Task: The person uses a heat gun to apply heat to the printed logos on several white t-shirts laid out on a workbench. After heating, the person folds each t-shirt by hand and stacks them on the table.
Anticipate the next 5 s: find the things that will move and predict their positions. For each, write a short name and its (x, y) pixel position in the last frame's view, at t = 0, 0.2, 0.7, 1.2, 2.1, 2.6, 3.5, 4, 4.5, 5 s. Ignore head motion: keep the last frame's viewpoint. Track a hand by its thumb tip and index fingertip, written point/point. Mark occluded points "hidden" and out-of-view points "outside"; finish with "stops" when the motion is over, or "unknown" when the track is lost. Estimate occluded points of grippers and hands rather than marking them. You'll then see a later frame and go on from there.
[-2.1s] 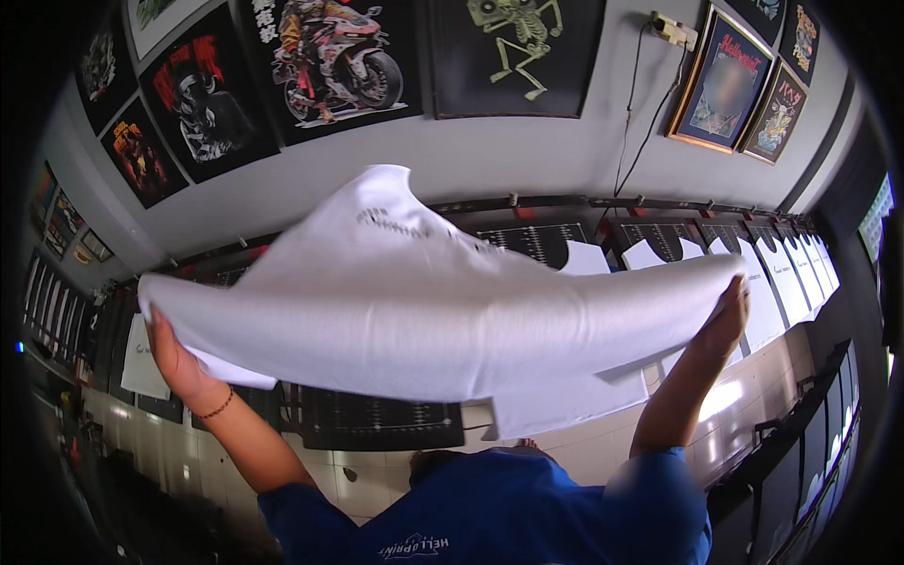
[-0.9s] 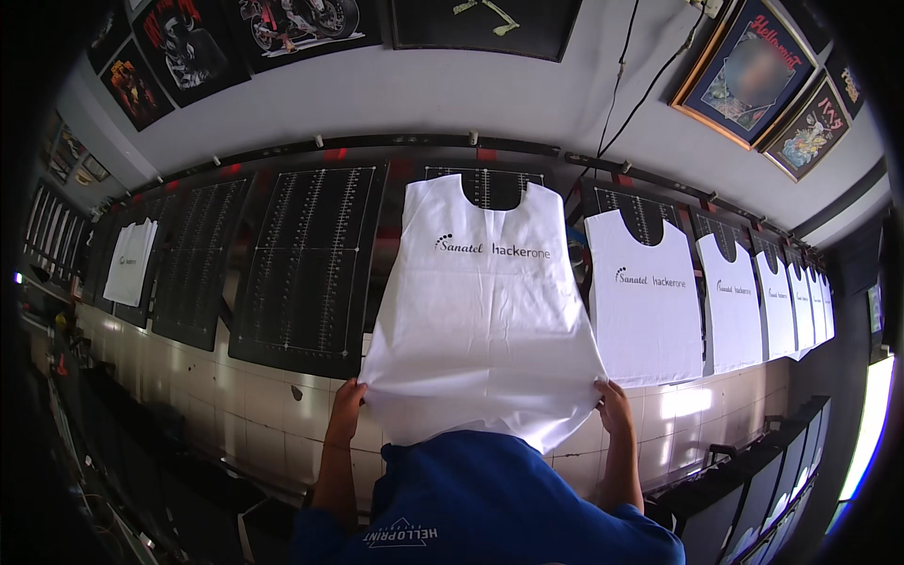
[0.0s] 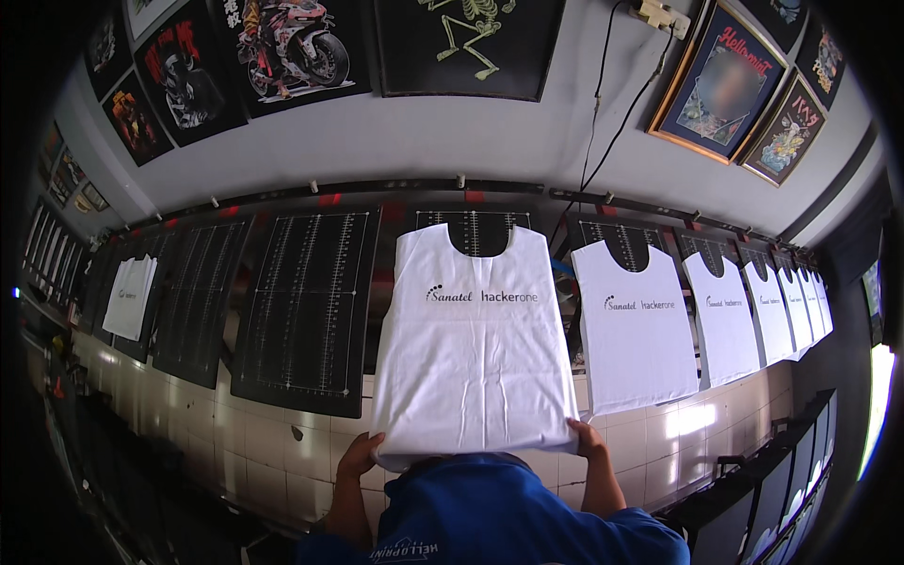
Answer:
white printed t-shirt: (476, 339) (480, 330) (469, 246) (444, 327) (441, 386) (426, 263) (428, 320) (433, 312) stops
white printed t-shirt: (636, 328) (636, 328) (636, 328) (636, 328) (636, 328) (636, 328) (636, 328) (668, 324) (812, 265) (808, 281)
left hand: (380, 431)/(391, 430) (362, 364)/(369, 366) (256, 238)/(274, 231) (333, 405)/(333, 404) (250, 351)/(261, 350) (198, 258)/(212, 254) (391, 358)/(389, 353) (566, 417)/(570, 419) (703, 258)/(705, 234) (759, 218)/(746, 215)
right hand: (569, 420)/(557, 420) (606, 363)/(595, 360) (654, 250)/(641, 248) (544, 406)/(538, 407) (628, 350)/(617, 343) (607, 234)/(602, 224) (627, 351)/(633, 347) (684, 394)/(668, 400) (787, 277)/(777, 270) (819, 253)/(812, 252)

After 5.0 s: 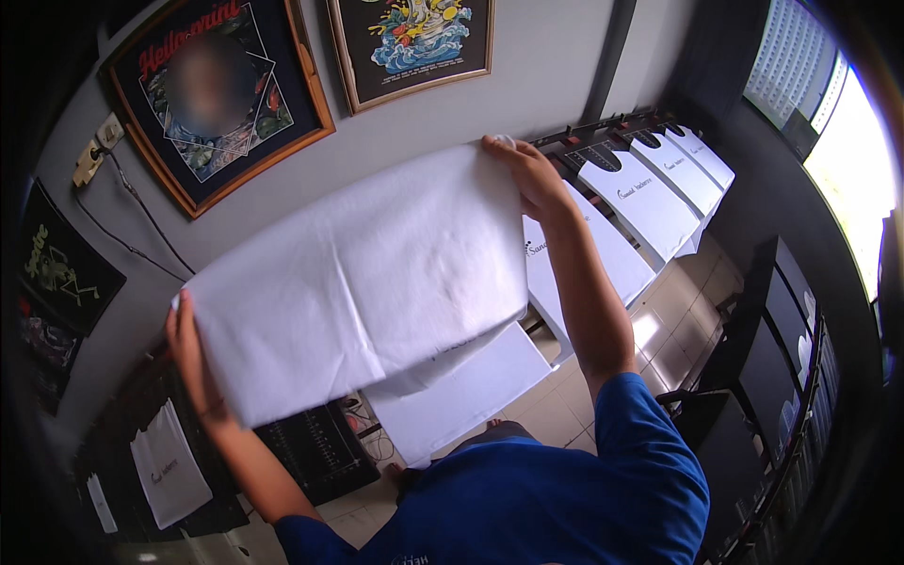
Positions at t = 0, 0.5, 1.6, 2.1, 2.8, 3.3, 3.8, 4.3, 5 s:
white printed t-shirt: (360, 290) (441, 259) (428, 344) (418, 313) (438, 347) (431, 332) (431, 367) (395, 338) (570, 230)
white printed t-shirt: (605, 261) (605, 261) (605, 261) (605, 261) (605, 261) (605, 261) (605, 261) (605, 261) (655, 182)
left hand: (184, 295)/(195, 291) (242, 369)/(254, 361) (388, 453)/(394, 444) (294, 367)/(303, 363) (368, 451)/(369, 443) (350, 417)/(353, 416) (227, 386)/(229, 382) (290, 476)/(286, 473) (544, 349)/(549, 342)
right hand: (490, 138)/(478, 150) (577, 199)/(562, 208) (539, 346)/(534, 344) (512, 228)/(497, 240) (544, 324)/(534, 334) (520, 310)/(516, 317) (501, 229)/(493, 240) (481, 346)/(481, 341) (637, 266)/(621, 286)

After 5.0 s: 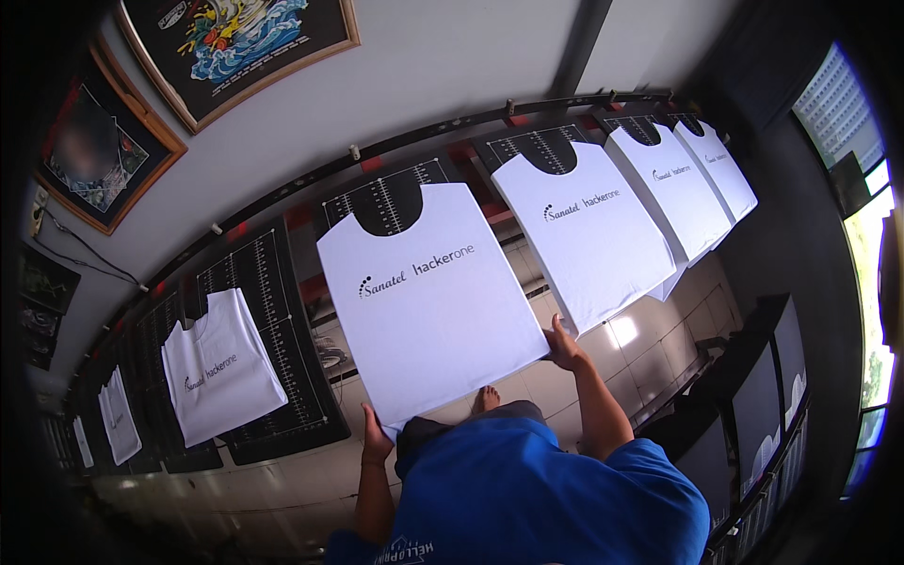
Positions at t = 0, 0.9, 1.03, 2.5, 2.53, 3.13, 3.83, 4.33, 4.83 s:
white printed t-shirt: (431, 304) (734, 182) (693, 170) (612, 227) (611, 227) (646, 210) (672, 210) (602, 218) (609, 219)
left hand: (370, 404)/(390, 393) (286, 228)/(334, 168) (464, 74)/(487, 79) (553, 363)/(542, 361) (552, 358)/(538, 354) (544, 283)/(536, 279) (565, 296)/(557, 295) (525, 280)/(523, 286) (531, 263)/(525, 269)
right hand: (559, 321)/(537, 335) (770, 174)/(751, 155) (751, 118)/(740, 115) (677, 277)/(671, 280) (674, 275)/(668, 276) (684, 215)/(675, 218) (706, 228)/(696, 232) (649, 232)/(645, 240) (648, 215)/(642, 225)

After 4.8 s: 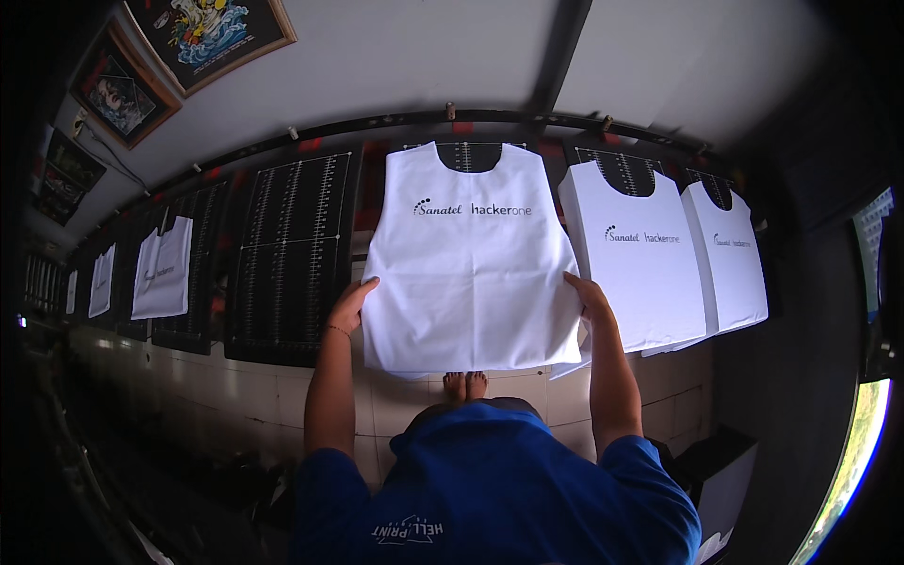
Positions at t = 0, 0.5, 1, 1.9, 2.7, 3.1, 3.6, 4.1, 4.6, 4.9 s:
white printed t-shirt: (470, 261) (452, 340) (366, 206) (406, 258) stops
white printed t-shirt: (638, 257) (638, 257) (638, 257) (638, 257) (688, 258) (723, 248) (767, 205) (654, 196) (624, 201) (594, 239)
left hand: (376, 279)/(381, 283) (247, 323)/(257, 310) (170, 225)/(178, 218) (523, 293)/(518, 276) (574, 325)/(574, 327) (588, 172)/(589, 174) (536, 99)/(525, 78) (486, 74)/(472, 70) (488, 266)/(480, 247) (459, 310)/(456, 295)
right hand: (567, 273)/(562, 282) (666, 294)/(651, 290) (563, 168)/(549, 184) (685, 273)/(684, 274) (716, 311)/(705, 317) (772, 218)/(761, 217) (825, 246)/(815, 232) (773, 173)/(761, 173) (720, 271)/(716, 266) (689, 308)/(692, 300)

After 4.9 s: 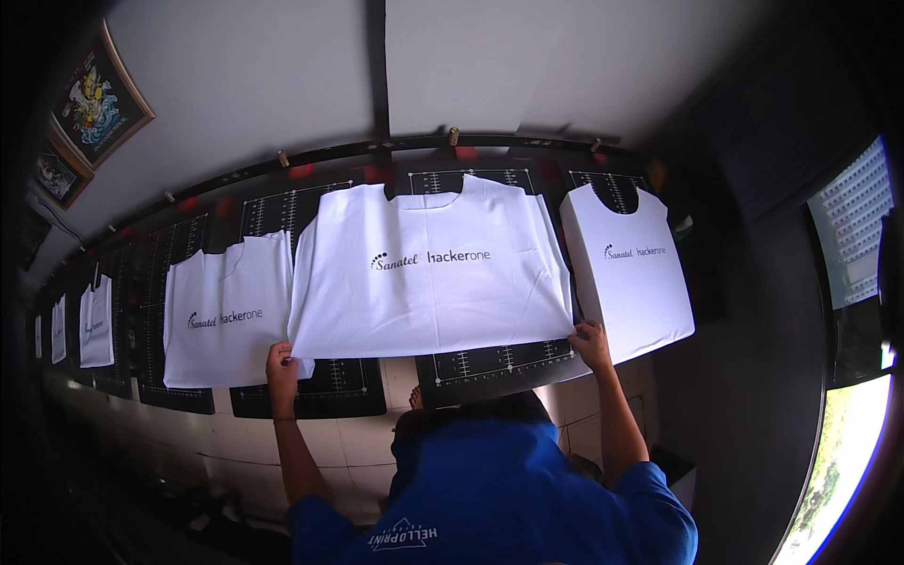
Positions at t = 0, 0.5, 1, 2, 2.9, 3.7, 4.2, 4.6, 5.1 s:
white printed t-shirt: (633, 271) (633, 271) (611, 278) (683, 175) (448, 183) (465, 164) (454, 186) (441, 181) (420, 268)
left hand: (293, 359)/(289, 345) (538, 306)/(532, 290) (555, 339)/(552, 345) (539, 113)/(540, 102) (205, 151)/(210, 131) (146, 140)/(156, 119) (246, 99)/(246, 91) (231, 238)/(230, 225) (288, 340)/(282, 327)
right hand: (571, 340)/(577, 330) (676, 299)/(677, 300) (668, 314)/(654, 319) (792, 214)/(778, 204) (708, 166)/(702, 150) (746, 179)/(742, 165) (677, 147)/(671, 144) (656, 251)/(656, 250) (582, 328)/(582, 325)

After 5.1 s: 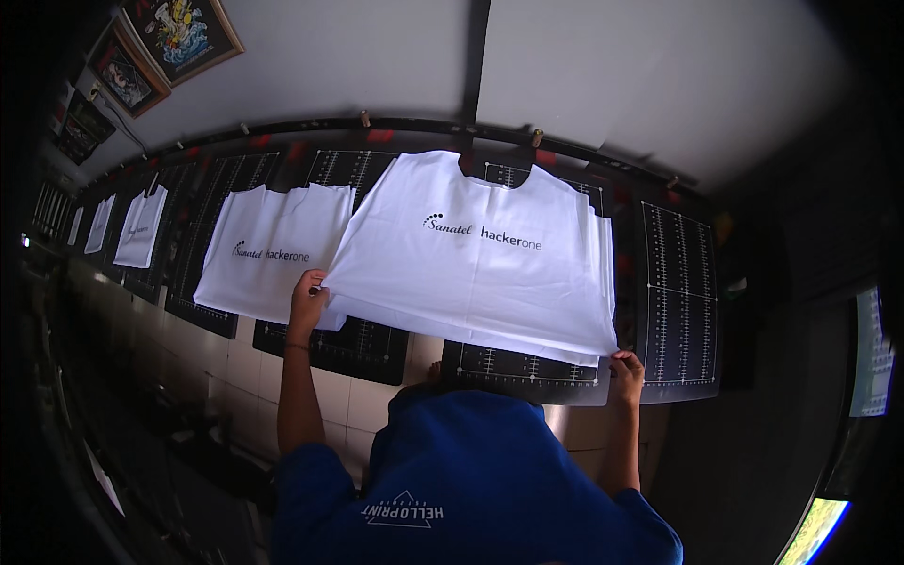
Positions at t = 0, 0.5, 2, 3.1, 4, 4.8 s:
white printed t-shirt: (473, 257) (474, 264) (171, 200) (268, 249) (168, 244) (86, 273)
left hand: (326, 292)/(324, 278) (331, 306)/(324, 309) (117, 172)/(118, 167) (204, 305)/(207, 309) (138, 257)/(140, 253) (63, 255)/(64, 256)
right hand: (613, 360)/(613, 357) (600, 362)/(604, 363) (379, 124)/(377, 119) (375, 336)/(383, 338) (239, 208)/(250, 181) (105, 214)/(111, 212)

